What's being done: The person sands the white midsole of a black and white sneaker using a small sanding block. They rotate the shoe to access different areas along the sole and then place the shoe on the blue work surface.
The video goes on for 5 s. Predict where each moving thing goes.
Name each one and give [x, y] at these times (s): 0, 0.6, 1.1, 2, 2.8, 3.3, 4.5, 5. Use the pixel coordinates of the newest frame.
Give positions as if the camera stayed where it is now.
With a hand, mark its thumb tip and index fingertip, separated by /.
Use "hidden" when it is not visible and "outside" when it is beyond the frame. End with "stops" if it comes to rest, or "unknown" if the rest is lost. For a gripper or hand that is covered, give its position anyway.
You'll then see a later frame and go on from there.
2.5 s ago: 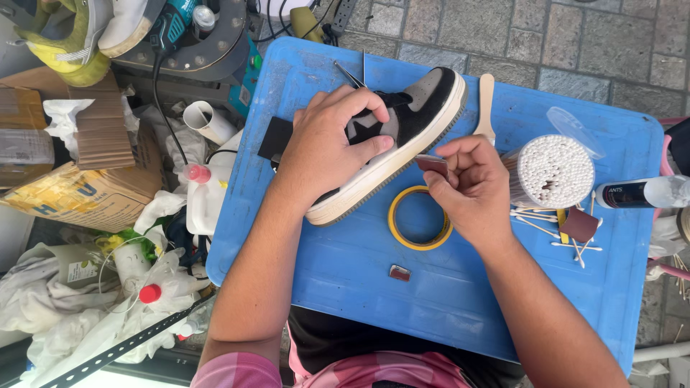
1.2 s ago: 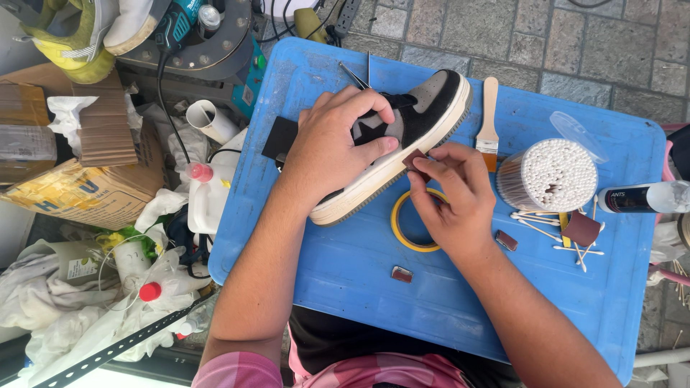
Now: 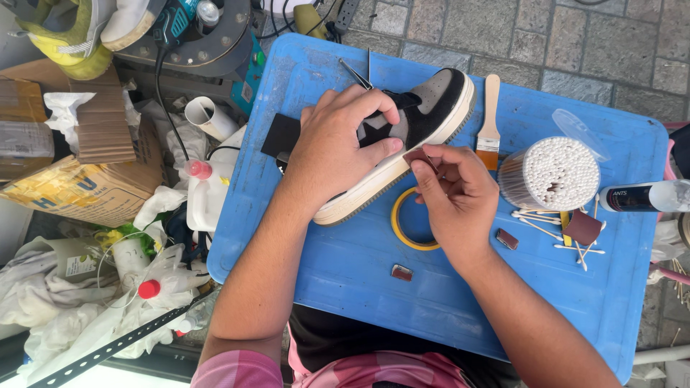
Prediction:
right hand: [418, 166]/[424, 151] [422, 161]/[421, 155] [414, 164]/[416, 161] [411, 165]/[414, 159] [416, 157]/[421, 158] [414, 159]/[421, 159] [403, 182]/[402, 162] [415, 170]/[413, 147]

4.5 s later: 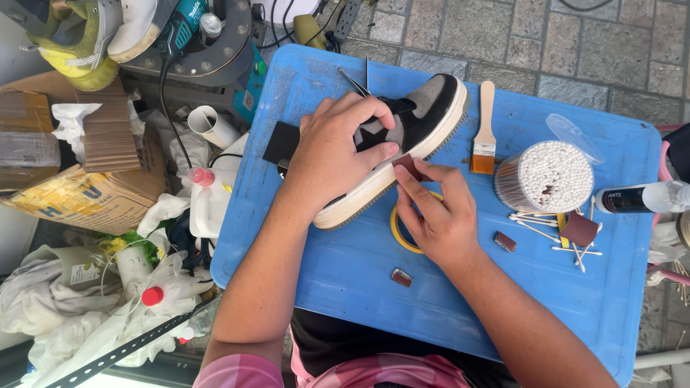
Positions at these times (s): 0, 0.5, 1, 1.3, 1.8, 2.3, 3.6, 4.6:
small reddish-brown sanding block: [406, 166] [422, 157] [421, 154] [422, 149] [406, 162] [401, 166] [436, 143] [447, 198]
left hand: [397, 152]/[385, 130] [397, 151]/[386, 128] [395, 150]/[381, 127] [392, 148]/[381, 126] [391, 149]/[380, 127] [392, 150]/[381, 127] [396, 150]/[383, 127] [414, 189]/[404, 137]
right hand: [402, 187]/[400, 167] [414, 175]/[411, 153] [409, 176]/[408, 151] [413, 174]/[412, 147] [402, 188]/[399, 158] [399, 186]/[397, 158] [428, 165]/[426, 140] [449, 206]/[460, 170]

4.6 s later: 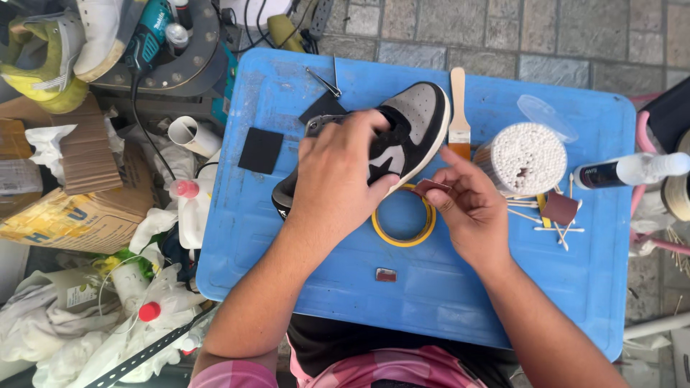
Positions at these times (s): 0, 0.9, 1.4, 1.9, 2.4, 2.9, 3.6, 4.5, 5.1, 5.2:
black, grey and white sneaker: [364, 154] [368, 157] [370, 157] [368, 159] [368, 158] [369, 158] [369, 158] [368, 157] [340, 168] [340, 169]
small reddish-brown sanding block: [430, 189] [417, 192] [419, 191] [417, 190] [411, 192] [409, 194] [411, 192] stops
left hand: [395, 182]/[380, 131] [396, 188]/[362, 112] [399, 187]/[368, 117] [398, 187]/[369, 119] [396, 187]/[369, 119] [396, 188]/[370, 121] [397, 188]/[371, 119] [399, 187]/[371, 121] [356, 189]/[352, 126] [355, 190]/[349, 129]
right hand: [433, 196]/[441, 159] [422, 196]/[427, 175] [422, 194]/[432, 177] [419, 188]/[430, 174] [412, 190]/[422, 178] [412, 188]/[426, 182] [415, 187]/[426, 182] [417, 186]/[429, 179] [421, 194]/[429, 173] [418, 198]/[424, 175]

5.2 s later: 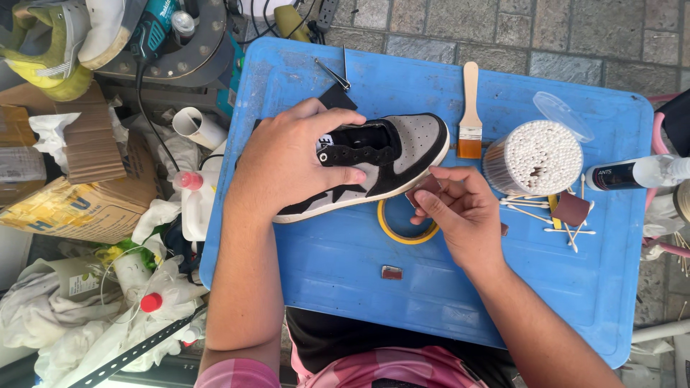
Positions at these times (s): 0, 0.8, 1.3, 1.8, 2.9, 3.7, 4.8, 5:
small reddish-brown sanding block: [423, 190] [415, 194] [402, 201] [417, 192] [399, 201] [408, 196] [414, 190] [389, 210]
left hand: [362, 185]/[357, 123] [388, 188]/[377, 128] [387, 189]/[377, 128] [386, 190]/[376, 129] [383, 190]/[373, 130] [385, 188]/[376, 128] [391, 186]/[374, 126] [390, 188]/[372, 128]
right hand: [424, 196]/[431, 172] [424, 191]/[430, 181] [411, 197]/[421, 196] [419, 192]/[427, 191] [409, 195]/[415, 193] [414, 193]/[421, 192] [417, 190]/[423, 188] [398, 206]/[401, 203]

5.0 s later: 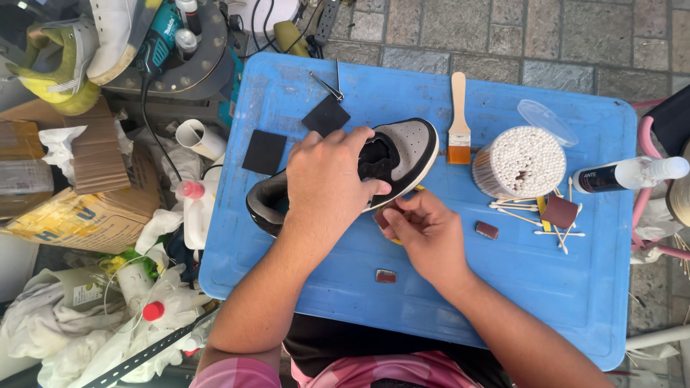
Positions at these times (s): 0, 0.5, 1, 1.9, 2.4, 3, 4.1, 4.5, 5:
small reddish-brown sanding block: [386, 216] [400, 203] [422, 197] [415, 197] [409, 201] [420, 193] stops
left hand: [386, 194]/[367, 136] [386, 193]/[368, 135] [385, 198]/[373, 136] [379, 204]/[371, 137] [378, 203]/[372, 138] [379, 203]/[371, 138] [368, 204]/[371, 143] [385, 189]/[367, 140] [384, 189]/[364, 151]
right hand: [395, 212]/[397, 209] [404, 202]/[412, 197] [428, 196]/[436, 185] [423, 195]/[429, 187] [419, 197]/[424, 191] [426, 191]/[432, 185] [435, 193]/[439, 179] [431, 187]/[437, 174] [429, 190]/[436, 185]

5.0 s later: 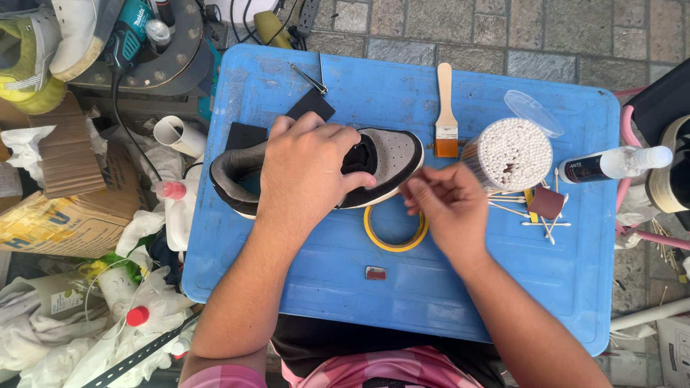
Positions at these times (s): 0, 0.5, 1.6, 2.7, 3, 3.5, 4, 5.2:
small reddish-brown sanding block: [411, 186] [419, 182] [394, 200] [396, 201] [396, 200] [409, 194] [409, 190] [422, 193]
left hand: [371, 184]/[350, 146] [391, 188]/[355, 133] [388, 183]/[359, 135] [388, 182]/[359, 135] [387, 181]/[358, 137] [387, 183]/[357, 134] [390, 184]/[357, 134] [373, 215]/[370, 126]
right hand: [417, 184]/[424, 178] [426, 179]/[432, 171] [405, 191]/[409, 189] [407, 189]/[408, 188] [404, 192]/[406, 189] [420, 187]/[421, 184] [415, 186]/[419, 180] [431, 183]/[432, 176]

